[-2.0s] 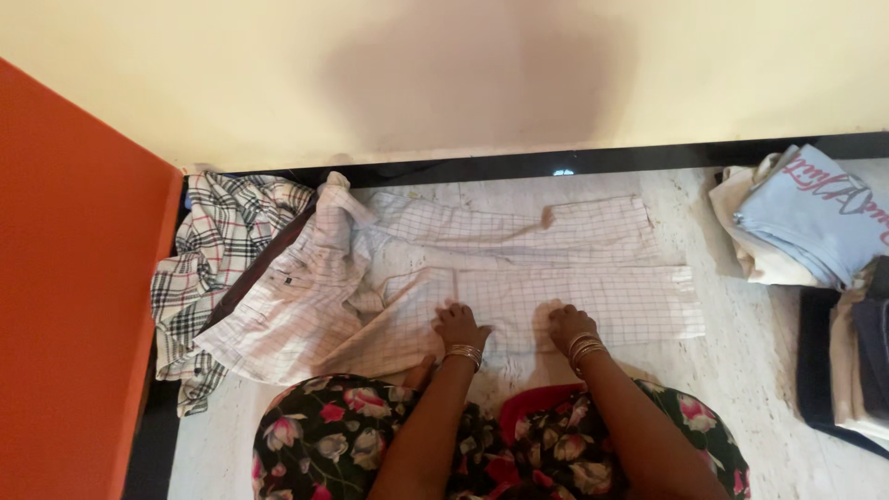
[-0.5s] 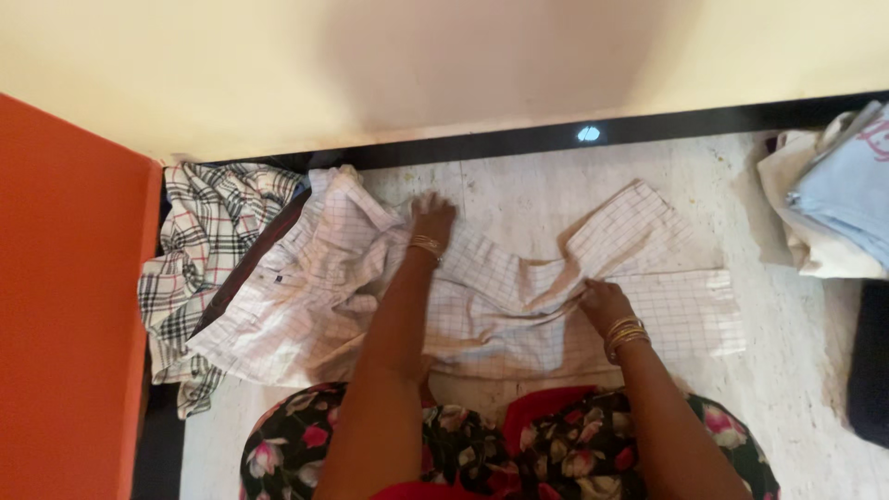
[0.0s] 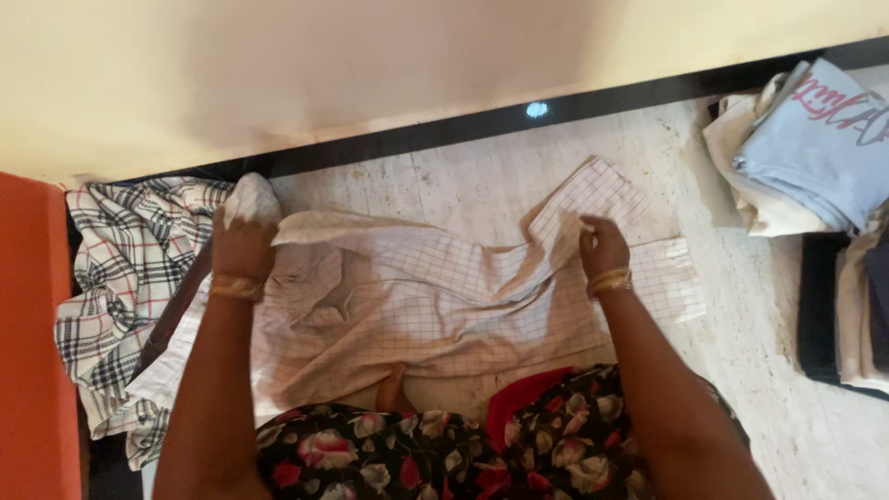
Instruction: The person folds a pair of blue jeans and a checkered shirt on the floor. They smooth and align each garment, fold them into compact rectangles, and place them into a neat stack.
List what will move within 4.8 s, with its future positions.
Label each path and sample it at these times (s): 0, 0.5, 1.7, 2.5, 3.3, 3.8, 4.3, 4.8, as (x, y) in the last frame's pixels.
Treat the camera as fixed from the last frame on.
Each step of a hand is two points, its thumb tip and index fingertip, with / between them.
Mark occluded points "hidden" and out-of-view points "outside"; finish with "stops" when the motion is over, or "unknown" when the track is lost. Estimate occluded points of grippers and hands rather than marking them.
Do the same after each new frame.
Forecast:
white checkered trousers: (410, 285) (407, 273) (415, 322) (431, 310) (431, 304) (421, 311) (411, 312) (413, 319)
left hand: (270, 240)/(273, 232) (232, 273)/(240, 264) (453, 364)/(416, 308) (466, 319)/(436, 279) (431, 310)/(422, 280) (403, 292)/(396, 287) (397, 276)/(385, 269) (394, 283)/(383, 279)
right hand: (585, 229)/(584, 218) (623, 192)/(621, 185) (685, 304)/(704, 298) (715, 271)/(730, 280) (661, 275)/(700, 256) (656, 279)/(692, 249) (676, 269)/(697, 273) (698, 271)/(703, 259)

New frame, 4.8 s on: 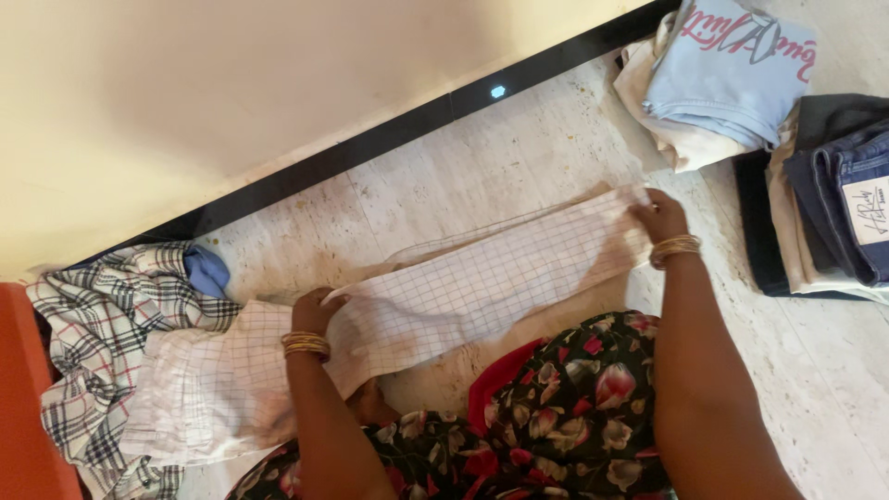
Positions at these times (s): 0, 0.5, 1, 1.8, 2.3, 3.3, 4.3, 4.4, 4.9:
white checkered trousers: (372, 326) (386, 312) (390, 312) (392, 302) (360, 322) (326, 363) (330, 342) stops
left hand: (346, 297)/(337, 295) (380, 282)/(357, 263) (380, 278)/(368, 273) (380, 265)/(360, 246) (445, 326)/(450, 314) (375, 369)/(394, 362) (450, 373)/(446, 356) (452, 374)/(450, 357) (445, 366)/(449, 358)
right hand: (632, 209)/(636, 196) (640, 208)/(665, 177) (653, 192)/(662, 195) (638, 194)/(670, 197) (476, 311)/(467, 298) (466, 445)/(454, 436) (461, 410)/(455, 392) (464, 400)/(457, 389) (473, 395)/(467, 387)

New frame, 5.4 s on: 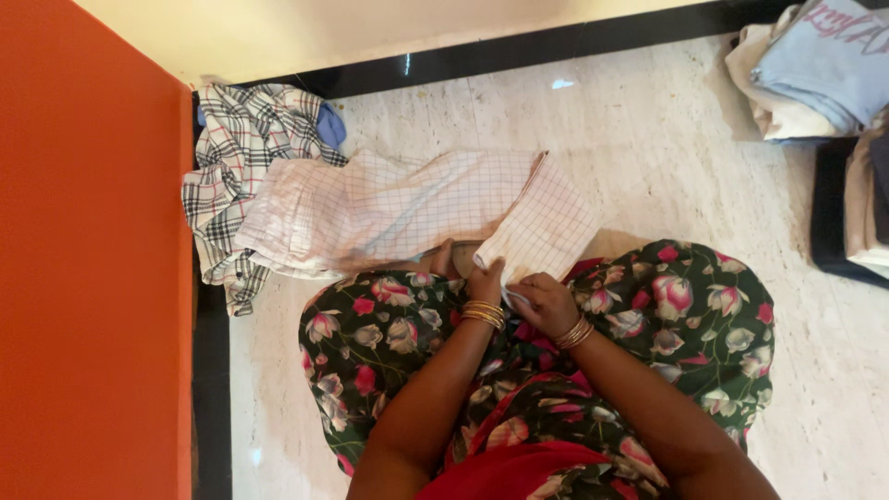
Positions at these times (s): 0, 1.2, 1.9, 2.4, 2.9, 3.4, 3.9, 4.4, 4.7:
white checkered trousers: (433, 203) (410, 207) (474, 237) (440, 223) (473, 222) (644, 191) (668, 171) (725, 289) (710, 253)
left hand: (504, 259)/(500, 255) (538, 288)/(530, 257) (454, 216)/(449, 211) (523, 236)/(524, 233) (468, 216)/(454, 206) (472, 211)/(461, 193) (487, 217)/(481, 197) (530, 290)/(531, 261) (487, 234)/(483, 225)
right hand: (516, 299)/(512, 286) (535, 274)/(527, 263) (865, 212)/(871, 197) (537, 265)/(539, 234) (577, 224)/(588, 209) (748, 172)/(761, 166) (763, 161)/(778, 156) (849, 245)/(866, 236) (864, 249)/(884, 234)

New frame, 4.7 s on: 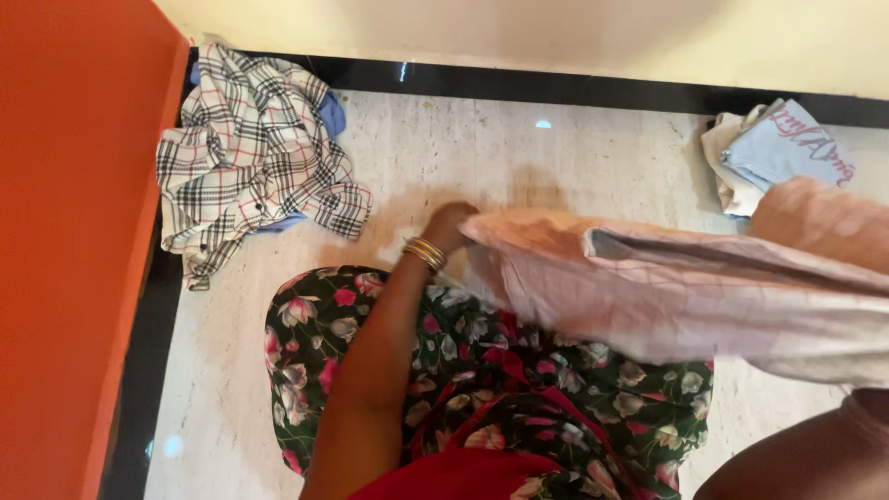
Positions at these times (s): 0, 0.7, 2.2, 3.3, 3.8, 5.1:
white checkered trousers: (694, 292) (488, 165) (473, 187) (460, 198) (426, 204) (443, 205)
left hand: (480, 236)/(478, 226) (282, 124)/(247, 85) (353, 185)/(337, 163) (371, 164)/(355, 147) (334, 159)/(306, 138) (494, 217)/(476, 188)
right hand: (836, 309)/(854, 300) (661, 171)/(678, 154) (656, 200)/(679, 199) (575, 223)/(593, 201) (569, 231)/(590, 200) (685, 210)/(704, 217)

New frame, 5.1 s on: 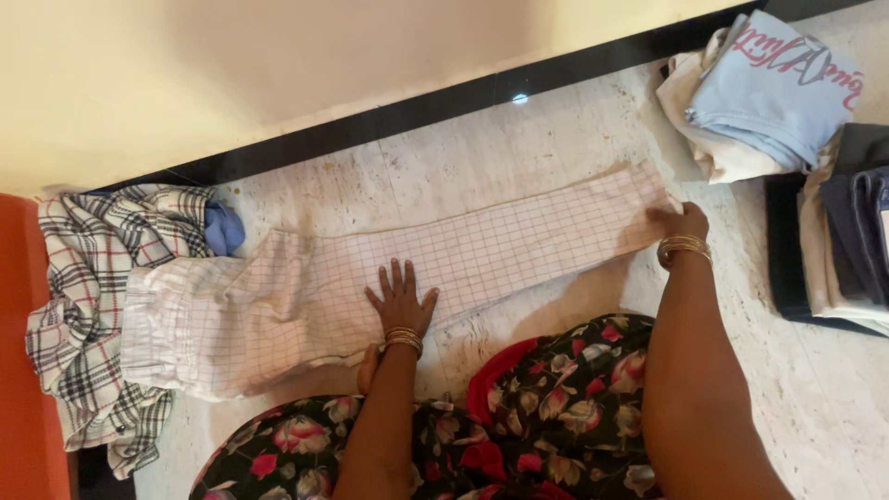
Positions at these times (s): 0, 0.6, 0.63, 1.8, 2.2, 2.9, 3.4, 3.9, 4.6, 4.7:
white checkered trousers: (382, 285) (373, 285) (370, 286) (347, 296) (350, 298) (336, 301) (342, 295) (328, 302) stops
left hand: (436, 291)/(407, 263) (443, 283)/(413, 256) (444, 283)/(413, 255) (452, 283)/(420, 256) (457, 287)/(431, 259) (497, 288)/(495, 272) (494, 289)/(498, 264) (485, 275)/(487, 263) (473, 273)/(471, 265) (470, 276)/(465, 266)
right hand: (649, 210)/(675, 205) (657, 202)/(676, 185) (651, 201)/(668, 184) (561, 249)/(560, 213) (572, 279)/(559, 232) (567, 262)/(556, 233) (567, 264)/(562, 228) (563, 248)/(564, 223) (567, 250)/(568, 222) (559, 246)/(563, 221)

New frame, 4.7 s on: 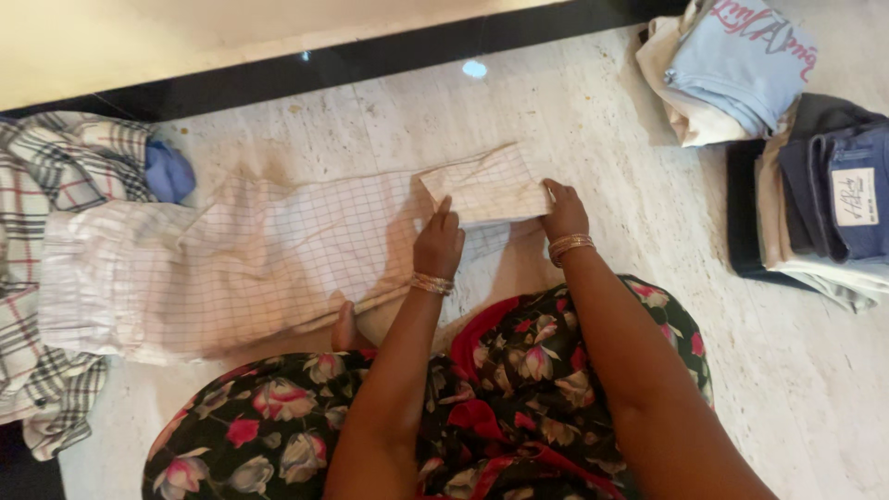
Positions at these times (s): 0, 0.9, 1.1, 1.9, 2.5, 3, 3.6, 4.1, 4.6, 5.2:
white checkered trousers: (306, 253) (304, 248) (307, 251) (373, 213) (342, 217) (342, 223) (331, 218) (334, 217) (406, 187) (437, 186)
left hand: (458, 231)/(453, 220) (436, 253)/(427, 244) (454, 237)/(432, 234) (479, 270)/(454, 230) (389, 222)/(418, 215) (407, 225)/(399, 209) (434, 234)/(408, 207) (430, 235)/(394, 208) (388, 239)/(373, 224) (297, 231)/(261, 267)
right hand: (543, 203)/(548, 178) (528, 218)/(519, 198) (539, 192)/(543, 189) (610, 172)/(627, 176) (453, 235)/(459, 196) (516, 175)/(520, 160) (450, 212)/(462, 173) (490, 197)/(513, 190) (550, 176)/(563, 166) (440, 230)/(451, 197)

